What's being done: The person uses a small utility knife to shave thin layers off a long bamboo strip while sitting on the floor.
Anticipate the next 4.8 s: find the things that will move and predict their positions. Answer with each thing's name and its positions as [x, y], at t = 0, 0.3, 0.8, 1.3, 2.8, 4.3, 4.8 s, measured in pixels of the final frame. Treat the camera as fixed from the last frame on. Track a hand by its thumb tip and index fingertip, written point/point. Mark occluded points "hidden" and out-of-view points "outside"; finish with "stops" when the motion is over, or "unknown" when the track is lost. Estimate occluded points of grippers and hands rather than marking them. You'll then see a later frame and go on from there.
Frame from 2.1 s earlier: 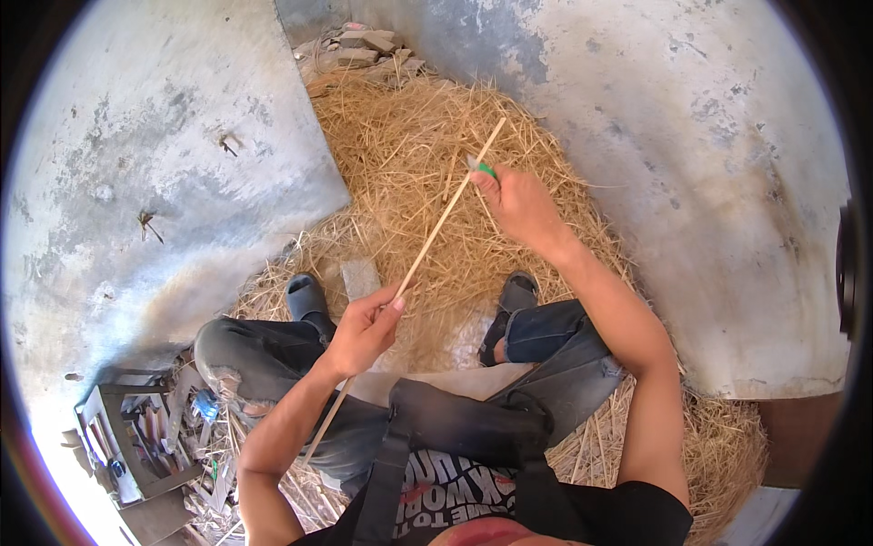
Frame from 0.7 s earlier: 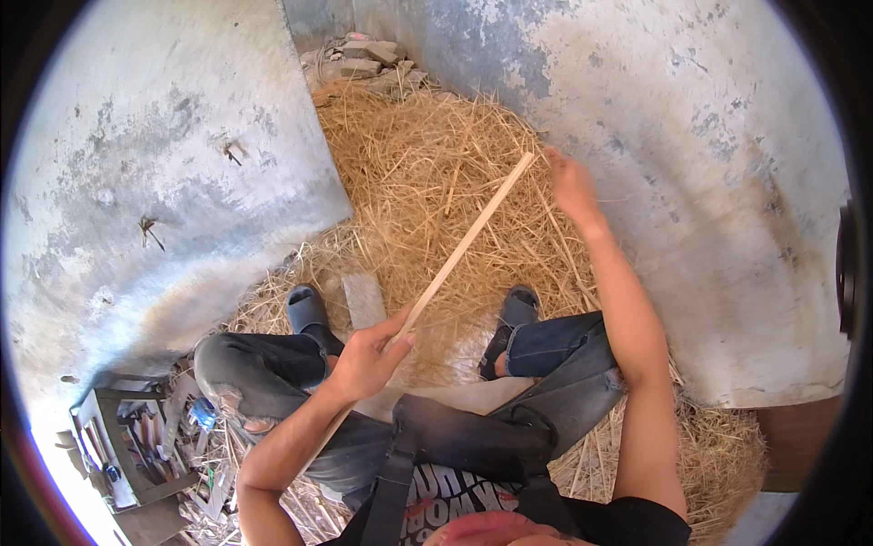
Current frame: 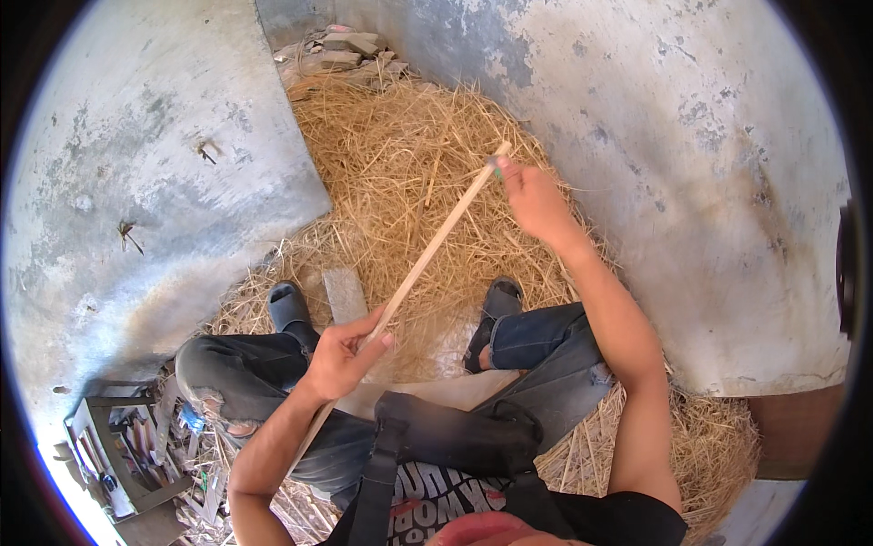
long flat bamboo strip: hidden hidden hidden hidden hidden [467, 444] [433, 443]
green utility knife: [499, 172] [469, 183] [490, 157] [492, 155] [493, 195] [660, 376] [552, 386]
left hand: [387, 340]/[384, 310] [386, 332]/[387, 305] [382, 326]/[390, 300] [379, 325]/[393, 303] [68, 271]/[73, 245] [331, 469]/[336, 450] [357, 474]/[354, 461]
right hand: [496, 166]/[488, 190] [467, 183]/[469, 206] [487, 151]/[485, 185] [489, 158]/[490, 192] [499, 186]/[495, 210] [678, 342]/[636, 351] [574, 347]/[547, 362]

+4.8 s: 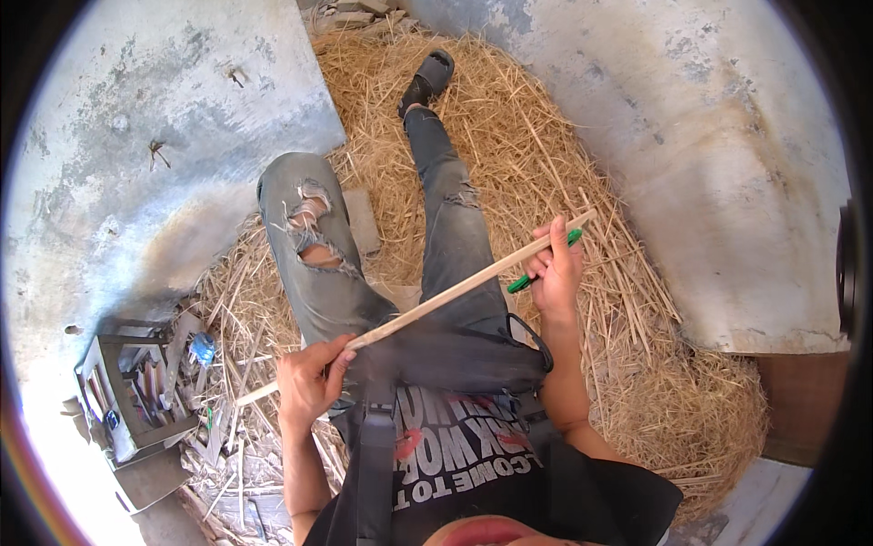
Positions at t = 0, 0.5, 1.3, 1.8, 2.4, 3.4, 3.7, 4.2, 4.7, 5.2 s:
long flat bamboo strip: [426, 308] [391, 269] [373, 265] [382, 259] [383, 262] [377, 233] [283, 180] [406, 205] [344, 175] [351, 191]
green utility knife: [546, 259] [488, 259] [456, 200] [439, 209] [406, 244] [411, 249] [442, 241] [429, 203] [408, 220] [469, 201]
left hand: [349, 350]/[347, 335] [352, 306]/[349, 299] [347, 290]/[344, 288] [354, 289]/[355, 291] [362, 281]/[364, 289] [346, 265]/[349, 274] [296, 253]/[305, 247] [373, 244]/[371, 236] [341, 201]/[335, 195] [327, 227]/[332, 225]
right hand: [563, 217]/[540, 236] [491, 222]/[472, 238] [451, 198]/[455, 213] [434, 208]/[436, 219] [401, 243]/[406, 251] [405, 238]/[417, 259] [436, 213]/[433, 235] [404, 198]/[407, 203] [394, 223]/[389, 220] [462, 191]/[448, 208]

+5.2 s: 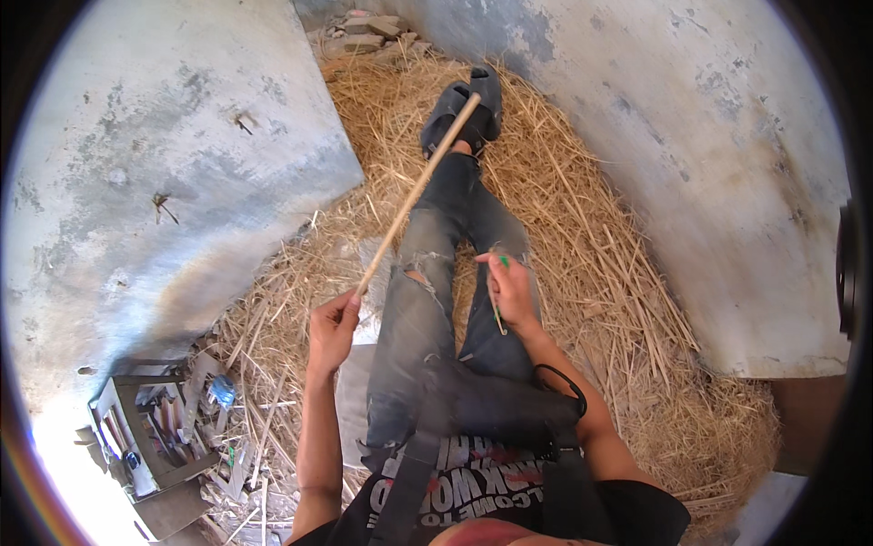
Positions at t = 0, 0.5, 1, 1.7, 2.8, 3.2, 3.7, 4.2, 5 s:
long flat bamboo strip: [379, 254] [409, 309] [419, 305] [425, 294] [415, 305] [410, 301] [418, 304] [423, 291] [406, 318]
green utility knife: [503, 263] [461, 254] [434, 297] [446, 293] [424, 297] [417, 333] [425, 295] [441, 292] [460, 283]
left hand: [356, 296]/[360, 289] [391, 332]/[385, 326] [406, 321]/[404, 318] [404, 327]/[402, 324] [402, 325]/[396, 337] [398, 323]/[395, 334] [408, 323]/[400, 334] [406, 320]/[400, 327] [388, 338]/[388, 351]
right hand: [497, 254]/[481, 269] [458, 252]/[457, 268] [430, 294]/[439, 312] [423, 298]/[435, 299] [422, 292]/[435, 307] [418, 309]/[437, 334] [424, 291]/[436, 313] [419, 295]/[435, 306] [454, 287]/[460, 297]

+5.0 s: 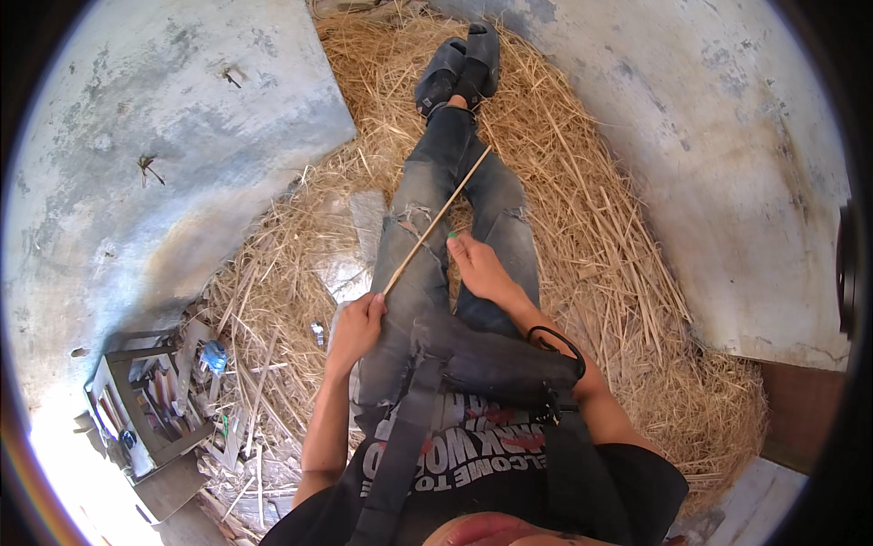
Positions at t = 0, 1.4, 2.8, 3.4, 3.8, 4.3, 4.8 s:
long flat bamboo strip: [398, 273] [373, 294] [432, 237] [435, 236] [389, 268] [377, 286] [281, 254]
green utility knife: [454, 236] [501, 186] [566, 168] [508, 197] [442, 254] [422, 251] [447, 242]
left hand: [380, 294]/[380, 308] [337, 338]/[340, 352] [357, 307]/[352, 307] [369, 301]/[361, 295] [366, 304]/[357, 295] [344, 327]/[340, 318] [285, 338]/[287, 333]
right hand: [449, 241]/[454, 252] [496, 185]/[503, 204] [547, 140]/[531, 136] [474, 197]/[467, 199] [426, 251]/[439, 263] [412, 261]/[436, 260] [524, 175]/[513, 193]

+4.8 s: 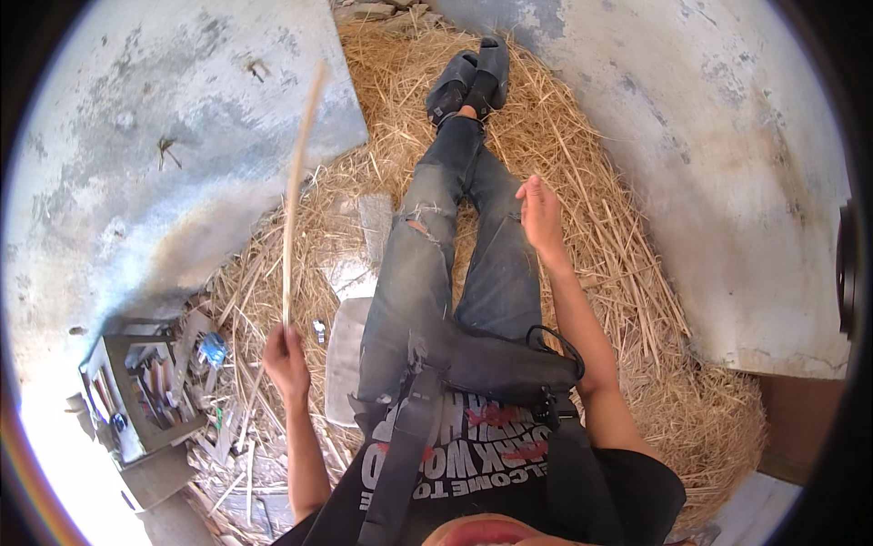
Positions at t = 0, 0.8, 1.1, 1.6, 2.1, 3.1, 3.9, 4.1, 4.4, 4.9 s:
long flat bamboo strip: [289, 246] [390, 257] [440, 250] [417, 250] [413, 264] [411, 259] [411, 264] [411, 264] [411, 259] [416, 255]
green utility knife: [452, 242] [503, 223] [536, 211] [506, 221] [429, 259] [475, 226] [439, 242] [436, 244] [447, 241] [438, 247]
left hand: [287, 328]/[290, 323] [417, 247]/[425, 233] [387, 287]/[370, 256] [385, 290]/[381, 283] [394, 290]/[391, 281] [378, 301]/[375, 299] [389, 289]/[386, 302] [391, 286]/[389, 305] [388, 283]/[384, 303] [390, 275]/[382, 299]
right hand: [527, 179]/[516, 198] [504, 184]/[484, 200] [544, 173]/[524, 188] [518, 182]/[487, 195] [417, 262]/[441, 268] [477, 224]/[480, 232] [439, 239]/[440, 257] [431, 247]/[433, 263] [447, 235]/[449, 256] [440, 241]/[443, 263]

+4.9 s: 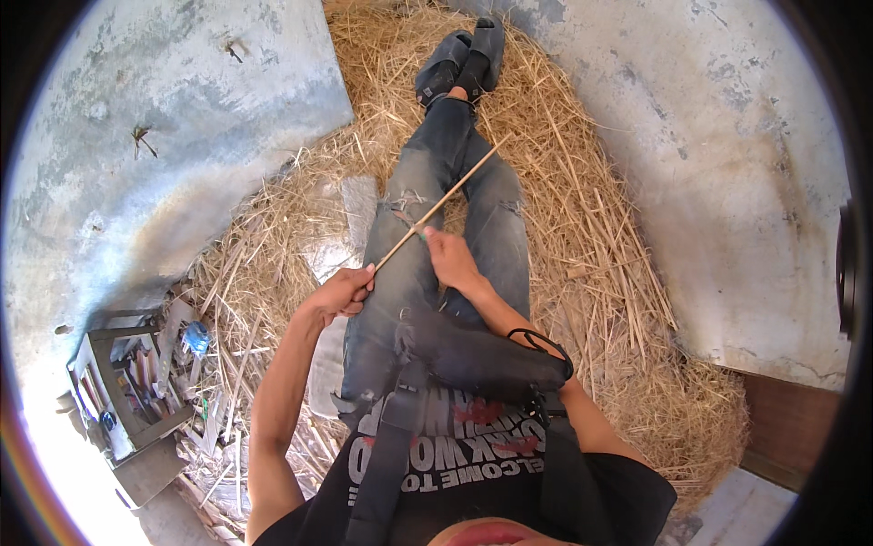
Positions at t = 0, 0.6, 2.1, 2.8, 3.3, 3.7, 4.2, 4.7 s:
long flat bamboo strip: [401, 243] [399, 238] [392, 244] [407, 230] [409, 229] [415, 223] [429, 219] [450, 205]
green utility knife: [424, 233] [418, 241] [410, 248] [418, 230] [403, 250] [391, 265] [443, 244] [444, 246]
left hand: [374, 263]/[366, 288] [377, 252]/[370, 283] [356, 304]/[347, 296] [332, 327]/[331, 318] [373, 283]/[370, 275] [379, 272]/[376, 267] [378, 284]/[376, 276] [376, 275]/[379, 271]
right hand: [426, 229]/[429, 250] [419, 234]/[428, 258] [405, 245]/[423, 267] [417, 224]/[426, 248] [398, 247]/[423, 269] [391, 260]/[418, 278] [421, 220]/[428, 240] [420, 226]/[430, 240]

